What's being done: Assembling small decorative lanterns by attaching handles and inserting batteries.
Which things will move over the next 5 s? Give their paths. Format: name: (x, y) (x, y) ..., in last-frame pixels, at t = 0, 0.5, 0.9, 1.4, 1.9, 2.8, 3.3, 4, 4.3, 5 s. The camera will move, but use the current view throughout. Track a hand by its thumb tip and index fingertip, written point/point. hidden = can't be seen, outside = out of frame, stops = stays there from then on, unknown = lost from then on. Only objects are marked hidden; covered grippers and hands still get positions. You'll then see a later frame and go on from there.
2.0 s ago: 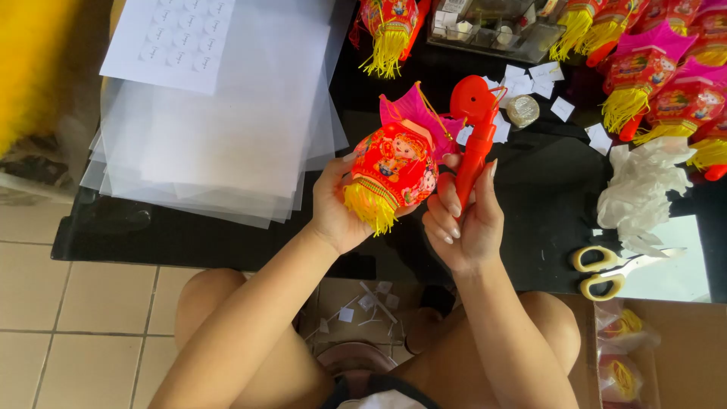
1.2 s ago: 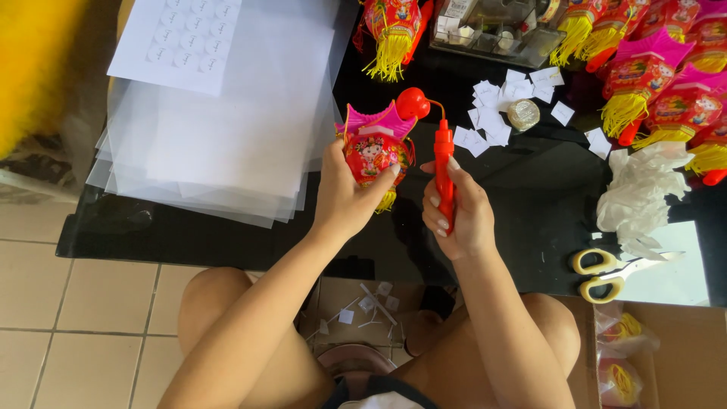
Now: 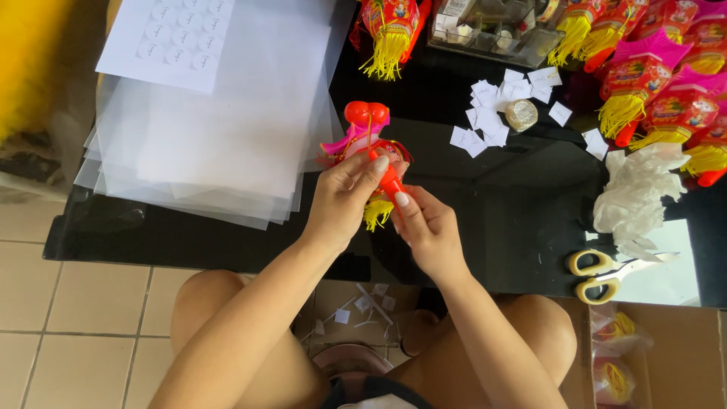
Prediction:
red plastic handle tube: (393, 187) (388, 187) (383, 181) (385, 179) (385, 181) (389, 180) (385, 178) (384, 178) (381, 181) (395, 214)
left hand: (394, 161)/(403, 153) (359, 140)/(371, 132) (348, 134)/(361, 126) (340, 133)/(358, 124) (336, 130)/(355, 123) (331, 129)/(351, 119) (331, 128)/(350, 118) (327, 125)/(348, 116) (306, 118)/(329, 112) (329, 164)/(347, 174)
right hand: (399, 195)/(384, 194) (401, 190)/(385, 214) (416, 184)/(390, 200) (418, 184)/(392, 209) (422, 182)/(381, 216) (396, 200)/(396, 205) (412, 186)/(394, 221) (413, 189)/(390, 216) (393, 200)/(406, 184) (384, 220)/(401, 207)

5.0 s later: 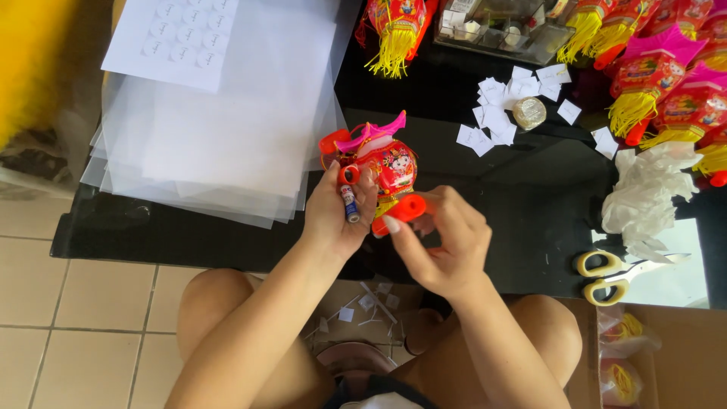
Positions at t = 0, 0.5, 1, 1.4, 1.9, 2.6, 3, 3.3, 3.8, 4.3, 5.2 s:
red plastic handle tube: (400, 214) (479, 200) (448, 246) (394, 209) (422, 214) (523, 164) (560, 155) (501, 186) (458, 194) (450, 200) (422, 204)
blue and white battery: hidden (422, 264) (429, 239) (370, 196) (392, 198) (447, 196) (472, 196) stops
blue and white battery: (350, 204) (338, 178) (351, 195) (360, 209) (396, 206) (509, 159) (517, 166) stops
left hand: (333, 162)/(351, 173) (317, 144)/(336, 157) (331, 155)/(351, 164) (334, 158)/(356, 172) (338, 157)/(361, 161) (369, 152)/(373, 159) (374, 153)/(375, 164) (385, 163)/(384, 168) (393, 168)/(392, 169) (405, 181)/(395, 171) (394, 178)/(387, 164)
right hand: (388, 220)/(406, 206) (450, 202)/(456, 195) (432, 250)/(443, 244) (361, 212)/(370, 199) (396, 219)/(401, 225) (518, 173)/(530, 166) (537, 154)/(559, 145) (510, 176)/(496, 168) (452, 195)/(455, 181) (461, 179)/(450, 204) (452, 200)/(439, 241)

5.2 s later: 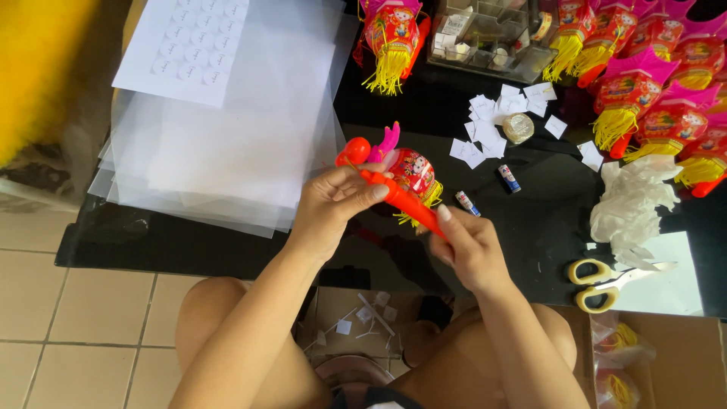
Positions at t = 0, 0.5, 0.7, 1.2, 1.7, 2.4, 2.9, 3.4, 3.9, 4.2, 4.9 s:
red lantern with pink top and yellow tassel: (408, 175) (408, 175) (408, 175) (408, 175) (408, 175) (398, 186) (320, 36) (329, 41) (306, 33) (319, 41) (319, 41)
red plastic handle tube: (416, 209) (411, 219) (414, 212) (414, 211) (422, 220) (505, 66) (368, 2) (359, 40) (362, 56) stops
left hand: (389, 185)/(382, 173) (388, 182)/(384, 160) (380, 179)/(376, 160) (383, 179)/(378, 161) (397, 195)/(389, 180) (407, 271)/(368, 148) (319, 28)/(305, 29) (347, 49)/(296, 28) (327, 29)/outside (321, 37)/outside (308, 46)/(243, 0)
right hand: (444, 207)/(433, 246) (432, 213)/(404, 242) (399, 229)/(427, 200) (414, 223)/(430, 204) (445, 209)/(416, 237) (530, 107)/(466, 121) (379, 22)/(364, 45) (357, 61)/(371, 52) (592, 72)/(625, 61) (588, 88)/(649, 77) (581, 87)/(640, 77)

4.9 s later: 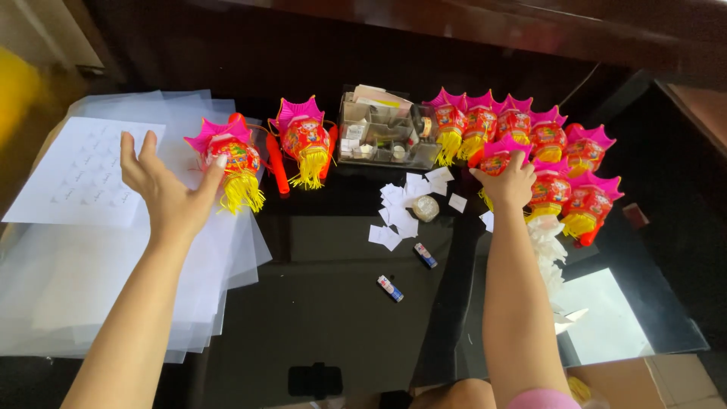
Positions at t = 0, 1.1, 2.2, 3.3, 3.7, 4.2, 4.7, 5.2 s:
red lantern with pink top, yellow tassel and handle: (501, 162) (505, 233) (323, 276) (328, 268) (357, 286) (342, 268) (353, 276) (365, 285)
crumpled white tissue: (548, 256) hidden (531, 258) (344, 311) (402, 308) (373, 312) (397, 314) (414, 315)
left hand: (218, 165)/(152, 134) (347, 277)/(322, 176) (307, 242)/(319, 235) (336, 263)/(323, 231) (333, 268)/(344, 243) (351, 290)/(343, 240) (336, 275)/(353, 240) (349, 308)/(355, 243)
right hand: (473, 169)/(514, 158) (553, 253)/(537, 173) (511, 255)/(550, 240) (361, 285)/(352, 267) (409, 262)/(378, 255) (359, 286)/(361, 272) (391, 275)/(392, 263) (409, 251)/(397, 243)

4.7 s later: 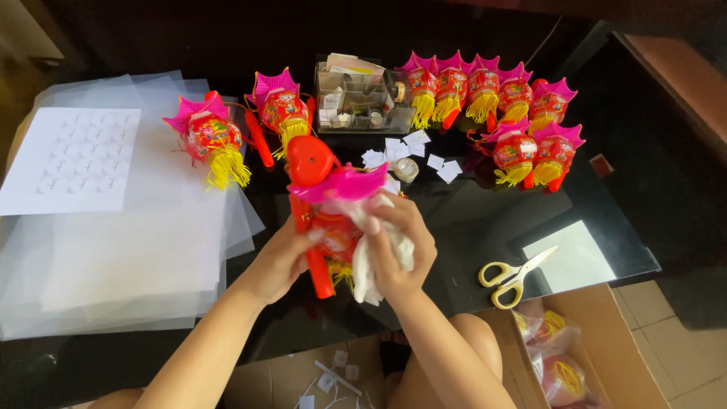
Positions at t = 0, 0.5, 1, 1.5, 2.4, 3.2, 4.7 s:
red lantern with pink top, yellow tassel and handle: (337, 231) (349, 237) (330, 226) (349, 224) (328, 228) (327, 221) (361, 264)
crumpled white tissue: (378, 252) (397, 259) (365, 258) (391, 254) (381, 251) (358, 175) (386, 254)
left hand: (322, 229)/(335, 199) (336, 255)/(336, 199) (351, 253)/(331, 198) (321, 224)/(333, 196) (317, 239)/(320, 194) (355, 253)/(314, 206) (352, 288)/(344, 257)
right hand: (371, 221)/(371, 211) (386, 202)/(376, 199) (362, 230)/(362, 219) (399, 212)/(397, 207) (376, 205)/(377, 207) (361, 217)/(365, 175) (363, 225)/(369, 232)

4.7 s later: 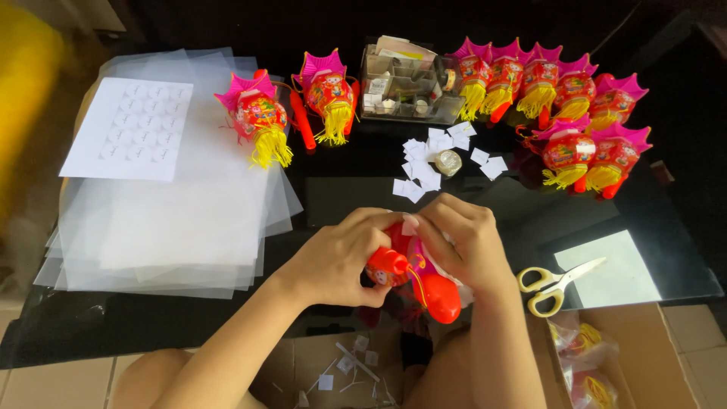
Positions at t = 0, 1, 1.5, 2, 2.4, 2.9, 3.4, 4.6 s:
red lantern with pink top, yellow tassel and handle: (403, 259) (388, 267) (393, 275) (396, 287) (397, 299) (391, 272) (405, 262) (367, 191)
crumpled white tissue: (432, 252) (466, 271) (467, 258) (463, 249) (471, 290) (476, 238) (482, 218) (560, 195)
left hand: (391, 282)/(387, 251) (382, 297)/(384, 239) (379, 306)/(383, 249) (386, 319)/(391, 262) (384, 316)/(385, 263) (384, 301)/(396, 235) (397, 298)/(391, 240) (341, 184)/(344, 175)
right hand: (410, 220)/(415, 228) (413, 225)/(419, 215) (455, 179)/(454, 205) (451, 179)/(445, 212) (405, 211)/(437, 244) (484, 192)/(456, 193) (482, 188)/(478, 182) (572, 177)/(611, 186)

